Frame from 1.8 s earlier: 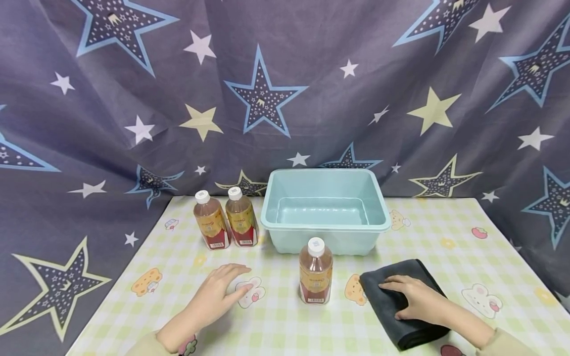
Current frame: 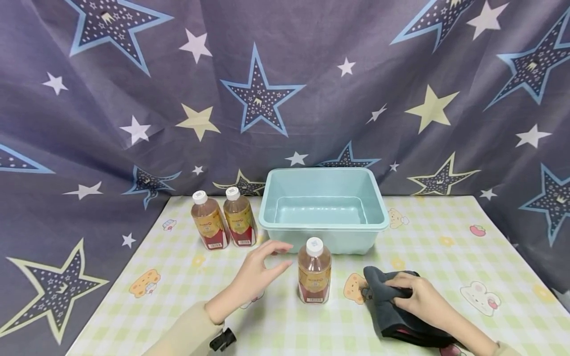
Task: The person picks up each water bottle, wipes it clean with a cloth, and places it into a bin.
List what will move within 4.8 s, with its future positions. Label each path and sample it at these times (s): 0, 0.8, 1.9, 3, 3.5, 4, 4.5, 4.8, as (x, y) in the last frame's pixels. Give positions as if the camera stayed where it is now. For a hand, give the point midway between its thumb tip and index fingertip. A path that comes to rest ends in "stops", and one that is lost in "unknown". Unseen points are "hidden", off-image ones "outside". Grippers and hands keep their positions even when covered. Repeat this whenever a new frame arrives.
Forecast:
dark gray cloth: (400, 309) (391, 302) (359, 287) (345, 298) (350, 305) (352, 302) (348, 291) (347, 298)
left hand: (286, 254) (310, 243) stops
right hand: (378, 291) (370, 281) (343, 260) (330, 274) (330, 281) (333, 276) (332, 267) (333, 274)

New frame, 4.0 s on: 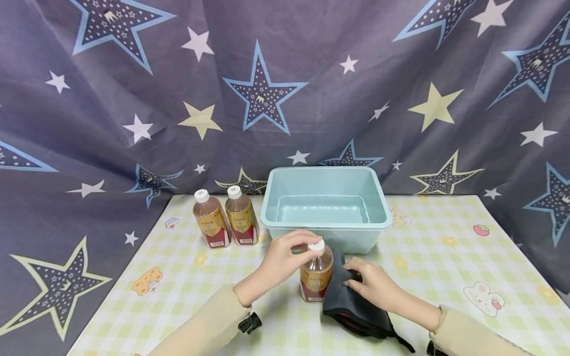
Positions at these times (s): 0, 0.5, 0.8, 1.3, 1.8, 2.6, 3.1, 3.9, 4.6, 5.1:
dark gray cloth: (354, 301) (350, 290) (350, 297) (352, 303) (350, 293) (348, 296) (352, 301) (366, 307) stops
right hand: (335, 275) (334, 265) (335, 272) (334, 279) (335, 269) (335, 272) (334, 279) (350, 283) (357, 284) (356, 286)

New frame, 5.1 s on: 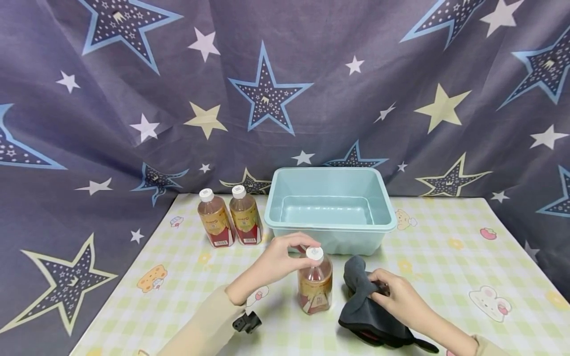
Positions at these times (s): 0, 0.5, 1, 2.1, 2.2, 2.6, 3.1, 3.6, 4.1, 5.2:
dark gray cloth: (370, 310) (367, 309) (358, 299) (343, 306) (344, 308) (348, 314) (348, 313) (343, 295) (341, 296) (345, 310)
right hand: (360, 288) (356, 286) (349, 277) (333, 282) (333, 284) (333, 291) (334, 290) (333, 274) (333, 277) (335, 286)

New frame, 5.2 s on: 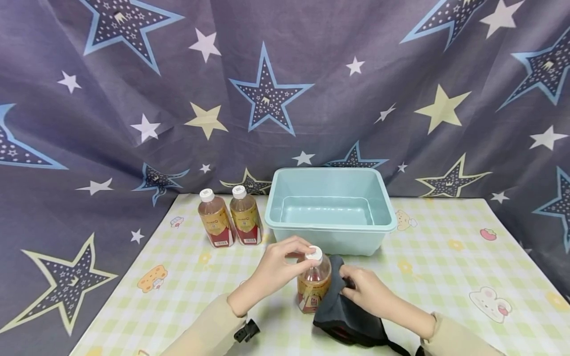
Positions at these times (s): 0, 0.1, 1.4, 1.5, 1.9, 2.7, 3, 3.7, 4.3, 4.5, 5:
dark gray cloth: (346, 310) (343, 306) (349, 313) (349, 313) (350, 313) (364, 312) (364, 312) (361, 311) (353, 298) (353, 294) (347, 290)
right hand: (335, 286) (335, 282) (333, 292) (333, 292) (337, 292) (354, 291) (355, 291) (353, 290) (349, 278) (347, 274) (340, 270)

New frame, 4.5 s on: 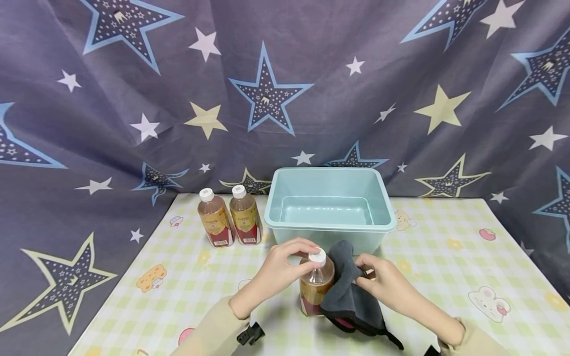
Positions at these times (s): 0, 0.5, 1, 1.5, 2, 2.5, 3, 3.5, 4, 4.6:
dark gray cloth: (352, 294) (347, 290) (344, 293) (347, 305) (352, 313) (344, 298) (343, 294) (346, 307) (349, 314) (343, 299)
right hand: (346, 274) (339, 270) (339, 275) (337, 284) (337, 292) (338, 278) (337, 274) (336, 286) (337, 291) (337, 278)

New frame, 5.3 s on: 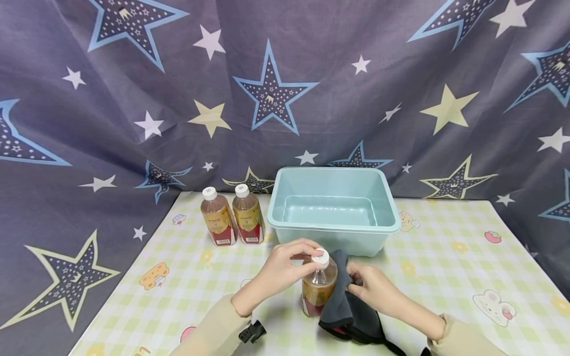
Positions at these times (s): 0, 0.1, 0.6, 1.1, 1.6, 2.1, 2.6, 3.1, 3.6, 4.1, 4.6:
dark gray cloth: (349, 304) (350, 306) (353, 311) (356, 312) (365, 308) (369, 310) (369, 310) (368, 310) (365, 305) (356, 294) (346, 292)
right hand: (341, 283) (340, 284) (339, 291) (344, 290) (357, 289) (363, 290) (364, 290) (363, 291) (358, 285) (348, 274) (340, 271)

